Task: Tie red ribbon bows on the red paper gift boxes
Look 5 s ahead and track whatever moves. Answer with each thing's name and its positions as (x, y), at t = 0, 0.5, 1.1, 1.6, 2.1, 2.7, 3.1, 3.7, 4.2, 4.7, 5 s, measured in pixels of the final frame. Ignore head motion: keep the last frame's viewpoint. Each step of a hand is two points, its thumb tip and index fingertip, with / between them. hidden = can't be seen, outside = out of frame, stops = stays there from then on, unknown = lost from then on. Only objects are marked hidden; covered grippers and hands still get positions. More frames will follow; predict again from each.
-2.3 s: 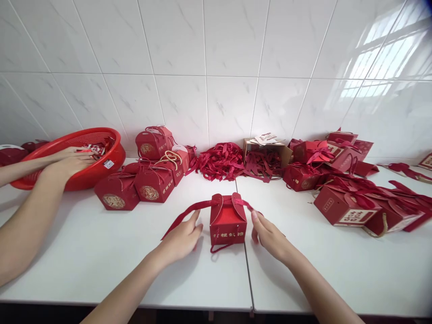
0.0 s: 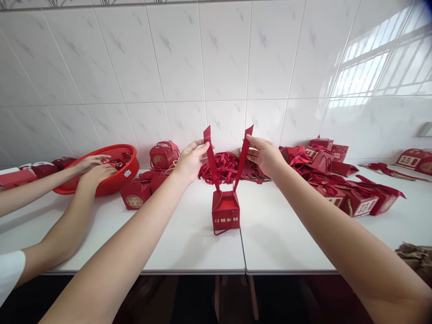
red satin ribbon: (241, 167) (227, 150) (221, 164) (226, 175) (226, 198) (225, 201) (227, 198) (225, 198) stops
left hand: (211, 144)/(208, 142) (225, 150)/(218, 150) (216, 154)/(215, 155) (190, 171)/(196, 161) (203, 196)/(201, 191) (208, 199)/(204, 201) (223, 195)/(228, 200) (219, 200)/(229, 205) (219, 199)/(224, 204) (216, 194)/(213, 205) (211, 201)/(205, 204)
right hand: (246, 136)/(247, 141) (224, 149)/(225, 153) (228, 160)/(219, 161) (260, 168)/(254, 168) (245, 190)/(243, 185) (243, 204)/(252, 210) (235, 193)/(237, 201) (229, 204)/(232, 203) (230, 204)/(234, 205) (238, 199)/(240, 199) (243, 203)/(243, 198)

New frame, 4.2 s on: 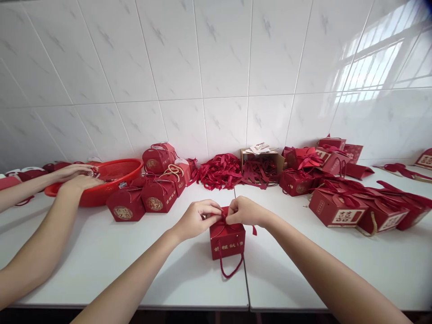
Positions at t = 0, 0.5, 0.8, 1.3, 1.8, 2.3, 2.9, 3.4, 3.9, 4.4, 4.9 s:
red paper gift box: (227, 237) (225, 235) (223, 234) (225, 235) (278, 210) (335, 201) (343, 202) stops
red satin ribbon: (224, 215) (223, 215) (222, 216) (223, 217) (283, 196) (343, 189) (355, 189) stops
red paper gift box: (159, 195) (159, 195) (159, 195) (159, 195) (159, 195) (159, 195) (159, 195) (159, 195) (159, 195) (159, 195) (168, 199)
left hand: (217, 215)/(223, 220) (213, 209)/(210, 222) (208, 216)/(201, 220) (213, 216)/(211, 213) (214, 225)/(209, 206) (215, 229)/(211, 208) (215, 228)/(211, 209) (212, 222)/(209, 209) (214, 226)/(207, 207) (186, 198)/(168, 185) (177, 196)/(172, 191)
right hand: (230, 221)/(235, 222) (239, 213)/(242, 214) (245, 219)/(245, 213) (238, 252)/(235, 200) (279, 217)/(288, 194) (330, 202)/(365, 196) (304, 197)/(308, 194) (318, 171)/(320, 163) (288, 174)/(290, 163) (281, 204)/(276, 201) (280, 206)/(275, 203)

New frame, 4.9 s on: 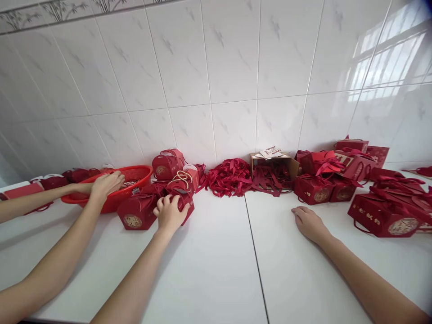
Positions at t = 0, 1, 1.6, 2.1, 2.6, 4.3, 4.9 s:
red paper gift box: (177, 206) (226, 221) (226, 221) (226, 221) (226, 221) (233, 220) (230, 221)
red satin ribbon: hidden (237, 198) (238, 196) (267, 153) hidden (265, 226) (267, 231)
left hand: (187, 203)/(182, 197) (198, 209)/(205, 204) (204, 209)/(209, 208) (204, 208)/(203, 202) (206, 208)/(207, 199) (229, 214)/(232, 212) (226, 199)/(231, 206)
right hand: (296, 215)/(290, 211) (239, 201)/(238, 204) (234, 202)/(235, 202) (265, 165)/(260, 151) unknown

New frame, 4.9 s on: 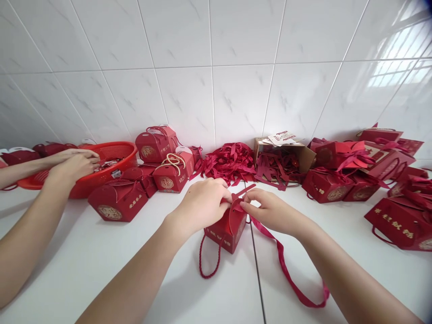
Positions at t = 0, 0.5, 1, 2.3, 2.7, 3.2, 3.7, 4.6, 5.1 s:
red paper gift box: (227, 227) (227, 224) (228, 224) (235, 232) (234, 232) (233, 231) (233, 235) (233, 243) (244, 270)
red satin ribbon: (278, 248) (255, 230) hidden (263, 233) (261, 232) (219, 204) (243, 215) (233, 218) (257, 220)
left hand: (224, 198)/(231, 207) (230, 187)/(230, 173) (217, 203)/(219, 200) (219, 215)/(223, 203) (220, 202)/(223, 202) (151, 148)/(150, 143) (227, 194)/(221, 204) (192, 208)/(173, 220) (185, 169)/(187, 169)
right hand: (242, 200)/(244, 208) (259, 175)/(256, 188) unknown

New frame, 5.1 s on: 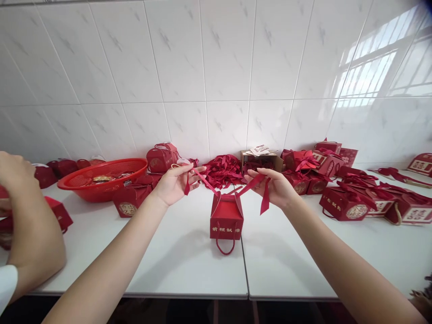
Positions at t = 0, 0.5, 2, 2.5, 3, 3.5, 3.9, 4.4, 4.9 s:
red paper gift box: (227, 217) (239, 232) (228, 234) (223, 234) (222, 237) (223, 235) (224, 231) (225, 231) (229, 232)
red satin ribbon: (233, 192) (249, 187) (253, 168) (228, 164) (227, 180) (226, 183) (224, 216) (226, 217) (227, 220)
left hand: (195, 166)/(196, 166) (201, 163)/(206, 157) (212, 148)/(210, 150) (228, 164)/(224, 164) (222, 179)/(223, 185) (220, 184)/(219, 189) (166, 221)/(165, 228) (219, 213)/(216, 208) (224, 216)/(221, 211)
right hand: (258, 170)/(258, 172) (257, 167)/(253, 161) (258, 148)/(260, 154) (233, 166)/(234, 167) (231, 176)/(225, 181) (241, 185)/(231, 183) (290, 217)/(291, 227) (247, 208)/(242, 203) (230, 225)/(230, 208)

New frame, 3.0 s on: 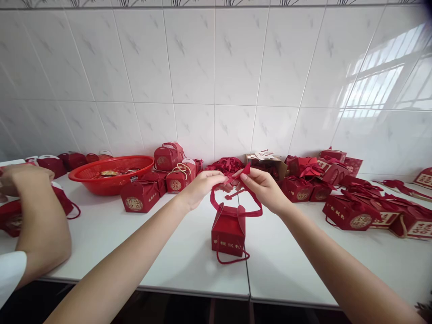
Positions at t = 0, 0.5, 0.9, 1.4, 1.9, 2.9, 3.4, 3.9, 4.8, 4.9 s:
red paper gift box: (229, 232) (230, 232) (228, 229) (229, 229) (233, 231) (236, 233) (233, 247) (232, 245) (231, 240) (231, 240)
red satin ribbon: (235, 179) (233, 182) (229, 215) (230, 216) (231, 219) (235, 216) (233, 218) (232, 223) stops
left hand: (231, 177)/(231, 184) (228, 183)/(227, 188) (172, 216)/(170, 223) (224, 212)/(221, 207) (229, 215)/(226, 210) (225, 214)/(228, 224) (225, 224)/(231, 232) (226, 220)/(228, 224) (214, 218)/(209, 228) (214, 217)/(210, 227)
right hand: (240, 175)/(233, 179) (248, 184)/(238, 182) (294, 221)/(295, 230) (252, 208)/(246, 204) (235, 223)/(235, 208) (250, 208)/(252, 220) (234, 226)/(234, 229) (242, 232)/(245, 230) (254, 230)/(253, 219) (255, 230)/(253, 219)

